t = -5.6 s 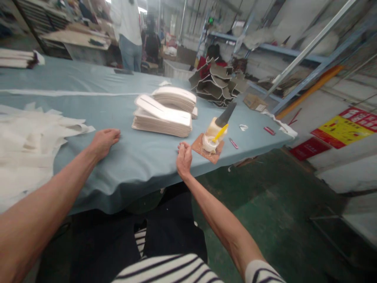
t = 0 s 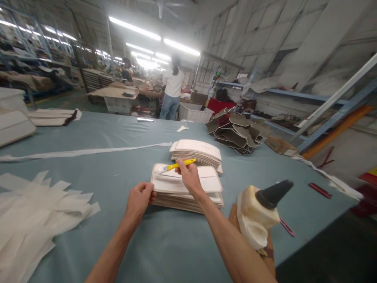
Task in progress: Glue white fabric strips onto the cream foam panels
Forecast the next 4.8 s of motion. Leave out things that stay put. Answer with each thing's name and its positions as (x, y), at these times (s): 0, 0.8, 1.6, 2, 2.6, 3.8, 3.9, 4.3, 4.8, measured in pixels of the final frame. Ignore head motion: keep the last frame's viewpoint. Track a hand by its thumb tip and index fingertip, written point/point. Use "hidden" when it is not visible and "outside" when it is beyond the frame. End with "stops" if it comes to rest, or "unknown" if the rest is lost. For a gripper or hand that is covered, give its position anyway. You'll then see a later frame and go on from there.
yellow-handled glue brush: (178, 164) (193, 167) (224, 167) (216, 170) (177, 164) (231, 216) (224, 223) (203, 244) (189, 250)
cream foam panel: (186, 179) (184, 178) (187, 179) (186, 180) (186, 180) outside outside outside (140, 281)
left hand: (155, 185)/(153, 191) (158, 185)/(155, 189) (161, 186)/(158, 189) (159, 186)/(156, 190) (157, 187)/(155, 191) outside outside outside outside
right hand: (178, 158)/(175, 164) (195, 162)/(194, 169) (226, 164)/(226, 169) (216, 167)/(218, 171) (175, 158)/(175, 166) (244, 221)/(239, 222) (236, 229)/(231, 230) (209, 249)/(203, 252) (185, 250)/(183, 256)

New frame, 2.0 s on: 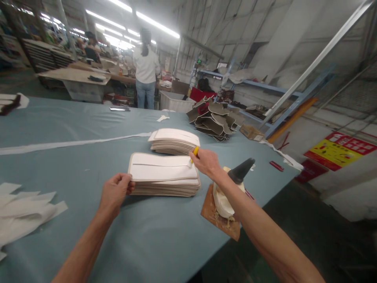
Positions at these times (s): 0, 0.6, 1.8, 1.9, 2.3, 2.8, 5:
yellow-handled glue brush: (194, 156) (154, 153) (204, 196) (198, 203) (180, 225) (166, 231) (176, 164)
cream foam panel: (163, 167) (163, 168) (118, 266) (118, 270) (119, 268) (115, 267) (120, 262)
left hand: (132, 176)/(131, 181) (131, 177)/(129, 182) outside outside outside outside unknown
right hand: (191, 153)/(194, 157) (149, 147)/(150, 155) (210, 195)/(208, 197) (204, 203)/(201, 205) (182, 224)/(178, 228) (159, 229)/(158, 235) (180, 157)/(179, 164)

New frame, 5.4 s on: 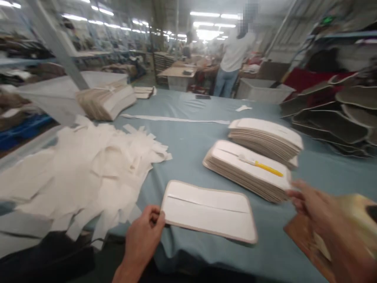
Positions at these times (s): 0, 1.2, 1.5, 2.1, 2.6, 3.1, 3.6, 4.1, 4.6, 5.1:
cream foam panel: (209, 209) hidden hidden (201, 206) stops
white fabric strip: hidden (153, 150) (159, 145) (167, 137) (202, 273) (196, 246) (194, 215) (192, 211) (194, 211) (197, 209)
right hand: (290, 177)/(286, 186) (156, 155)/(160, 148) (163, 142)/(165, 146) (167, 126)/(171, 137) (202, 240)/(209, 259) (185, 218)/(186, 228) (179, 197)/(186, 205) (175, 195)/(183, 200) (176, 196)/(184, 201) (177, 196)/(185, 202)

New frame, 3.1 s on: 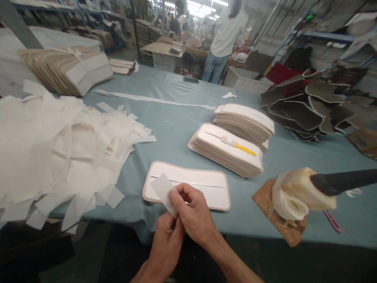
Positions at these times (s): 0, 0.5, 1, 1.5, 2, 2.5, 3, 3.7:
white fabric strip: (178, 216) (178, 191) (177, 188) (179, 188) (181, 187) (181, 187) (183, 186) (185, 184)
left hand: (190, 210)/(192, 224) (150, 203)/(153, 200) (146, 194)/(148, 189) (144, 193)/(146, 188) (143, 189)/(145, 186) (141, 182)/(142, 177) (151, 176)/(154, 176) (152, 177)/(152, 178)
right hand: (169, 192)/(170, 202) (164, 175)/(171, 183) (160, 175)/(168, 179) (161, 176)/(169, 180) (162, 176)/(170, 181) (162, 177)/(169, 181) (163, 176)/(169, 182) (190, 182)/(200, 187)

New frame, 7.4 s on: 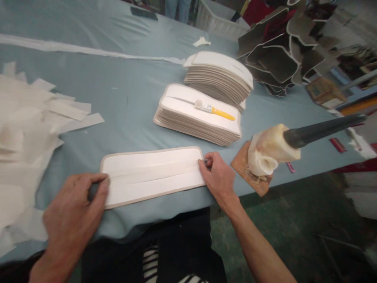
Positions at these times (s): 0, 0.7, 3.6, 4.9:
yellow-handled glue brush: (214, 111) (214, 111) (208, 110) (192, 87)
right hand: (201, 161)/(202, 161) (200, 162)/(196, 161) (225, 115)/(225, 108) (194, 61)/(192, 81)

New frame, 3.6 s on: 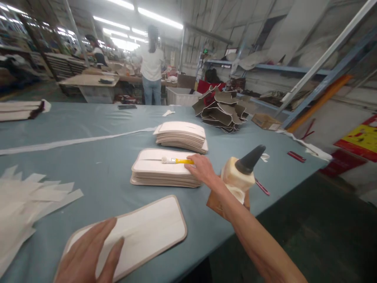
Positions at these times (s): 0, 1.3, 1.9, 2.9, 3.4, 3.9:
yellow-handled glue brush: (178, 161) (152, 150) (182, 152) (230, 154) (230, 165) (176, 156)
cream foam panel: (166, 162) (166, 162) (166, 162) (171, 160) (168, 147) (145, 130)
left hand: (119, 235)/(118, 212) (159, 176)/(161, 173) (160, 174)/(162, 171) (165, 171)/(163, 169) (157, 157)/(156, 157) (119, 152)/(119, 151)
right hand: (188, 164)/(188, 159) (153, 142)/(156, 150) (184, 146)/(185, 154) (231, 148)/(227, 155) (236, 155)/(228, 164) (178, 146)/(177, 155)

